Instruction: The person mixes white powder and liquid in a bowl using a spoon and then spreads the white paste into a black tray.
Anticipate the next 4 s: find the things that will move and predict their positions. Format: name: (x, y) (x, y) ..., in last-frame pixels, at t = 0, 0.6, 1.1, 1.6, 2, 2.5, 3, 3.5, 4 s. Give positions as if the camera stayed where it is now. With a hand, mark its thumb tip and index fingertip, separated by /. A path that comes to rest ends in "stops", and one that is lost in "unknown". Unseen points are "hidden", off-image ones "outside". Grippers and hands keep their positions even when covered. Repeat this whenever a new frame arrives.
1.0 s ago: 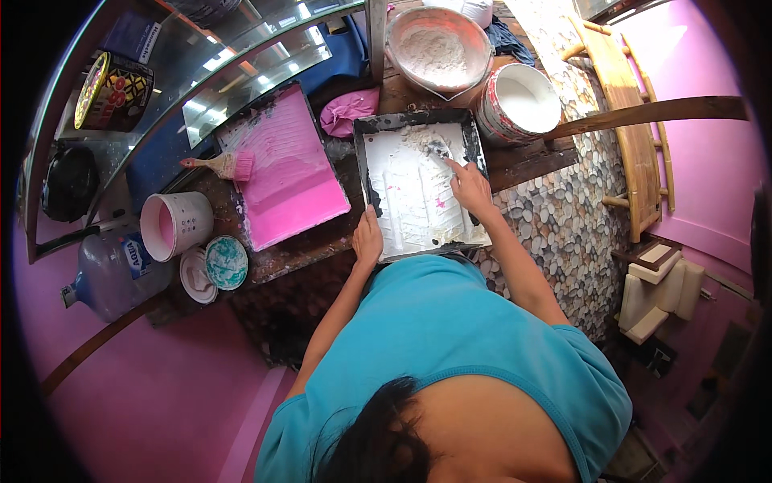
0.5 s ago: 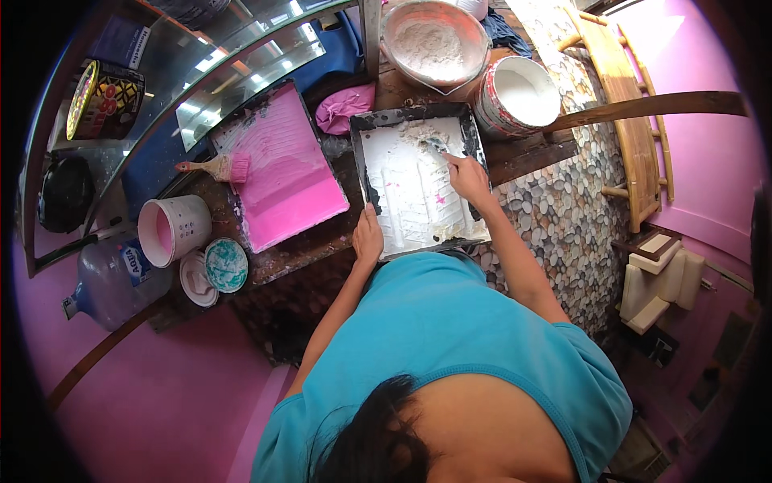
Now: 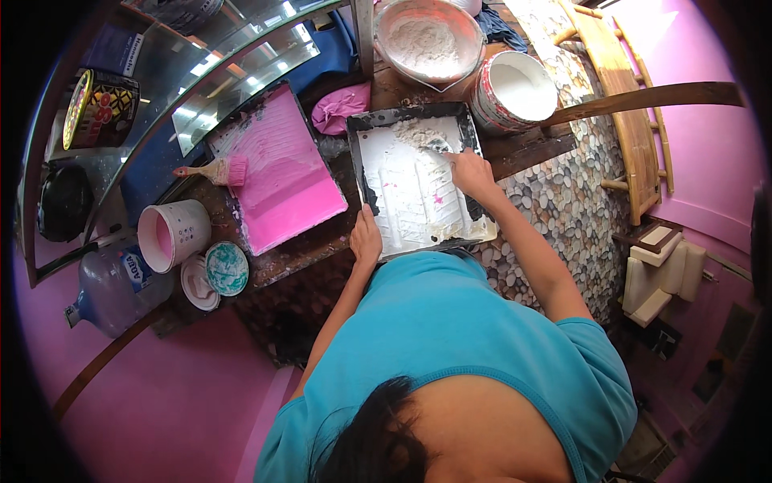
metal spoon: (439, 150) (452, 154) (437, 155) (419, 139) (433, 141) (433, 141) (437, 137) (405, 129) (459, 146)
right hand: (459, 164)/(447, 153) (468, 166)/(461, 160) (453, 171)/(446, 159) (435, 161)/(428, 149) (449, 156)/(441, 148) (448, 155)/(441, 147) (453, 151)/(444, 145) (426, 133)/(419, 130) (476, 152)/(469, 148)

